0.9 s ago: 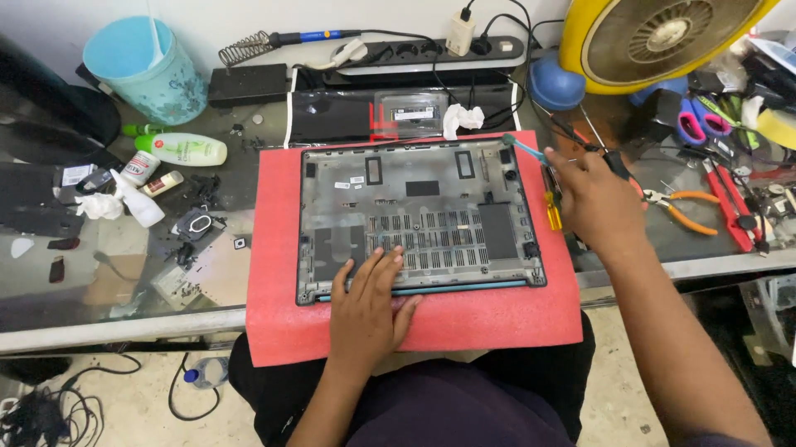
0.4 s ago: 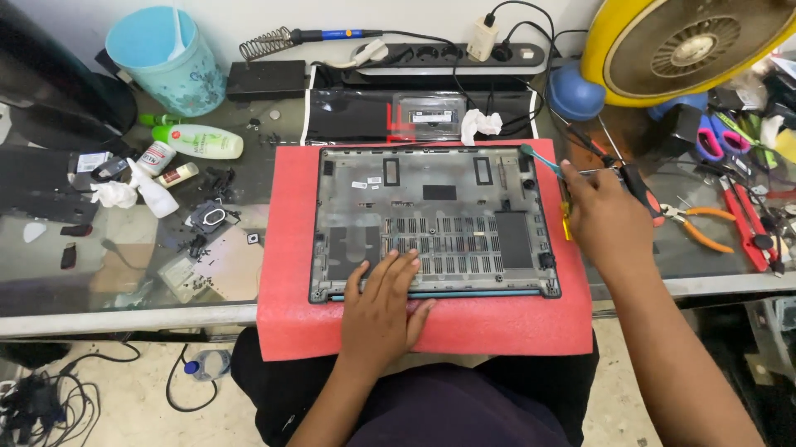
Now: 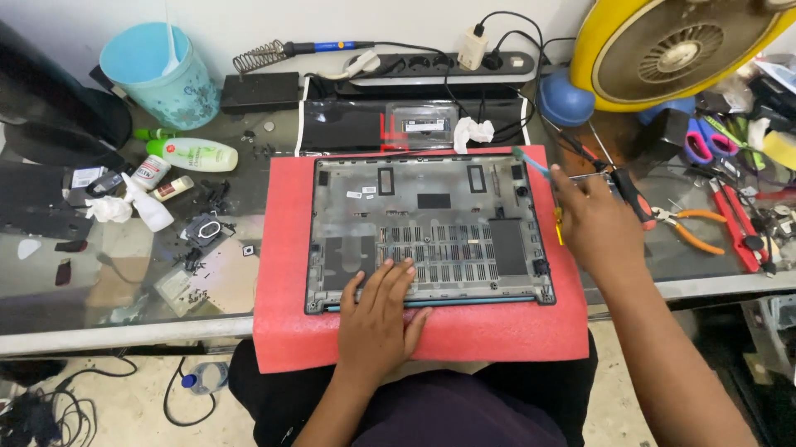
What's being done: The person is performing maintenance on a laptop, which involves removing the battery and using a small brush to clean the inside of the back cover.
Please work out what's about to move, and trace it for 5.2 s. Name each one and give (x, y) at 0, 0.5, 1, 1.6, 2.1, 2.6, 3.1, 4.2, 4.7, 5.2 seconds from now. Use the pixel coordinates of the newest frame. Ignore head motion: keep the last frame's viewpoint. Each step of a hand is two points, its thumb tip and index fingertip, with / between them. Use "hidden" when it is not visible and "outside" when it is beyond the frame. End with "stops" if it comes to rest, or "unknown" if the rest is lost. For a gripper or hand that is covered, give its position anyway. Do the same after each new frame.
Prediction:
blue toothbrush: (539, 166) (562, 167) (542, 183) (538, 178) (543, 196) (570, 257) (571, 284) (541, 259) (559, 258) (562, 241)
left hand: (431, 307)/(413, 271) (429, 305)/(412, 270) (428, 303)/(411, 270) (429, 303)/(413, 270) (429, 304)/(408, 270) (427, 307)/(405, 272) (425, 306)/(404, 273) (369, 302)/(289, 253) (376, 311)/(295, 252) (373, 307)/(297, 251)
right hand: (576, 210)/(556, 170) (590, 209)/(579, 171) (575, 216)/(561, 185) (559, 208)/(553, 180) (569, 220)/(557, 192) (607, 284)/(588, 256) (614, 310)/(592, 281) (580, 290)/(561, 263) (599, 283)/(579, 253) (600, 268)/(583, 242)

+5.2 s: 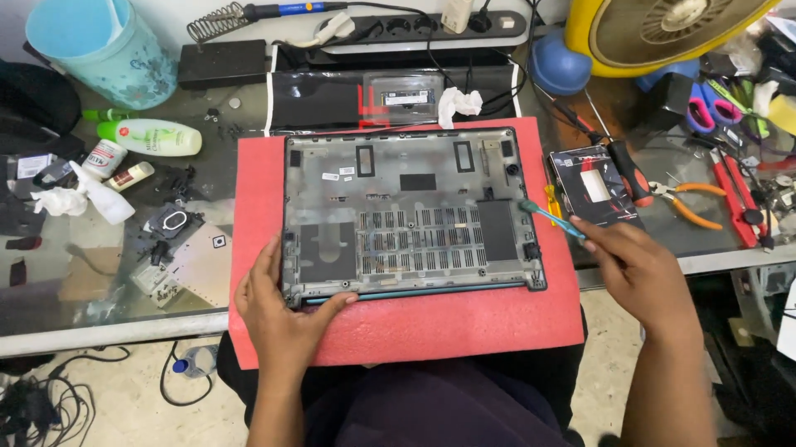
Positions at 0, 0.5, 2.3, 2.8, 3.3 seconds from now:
blue toothbrush: (556, 220) (531, 165) (514, 168) (515, 153) (515, 151)
left hand: (356, 297)/(271, 240) (360, 293)/(280, 239) (244, 342)/(137, 237) unknown
right hand: (596, 248)/(578, 221) (560, 194)/(547, 167) (544, 199)/(530, 174) (535, 193)/(530, 158) (536, 191)/(531, 158)

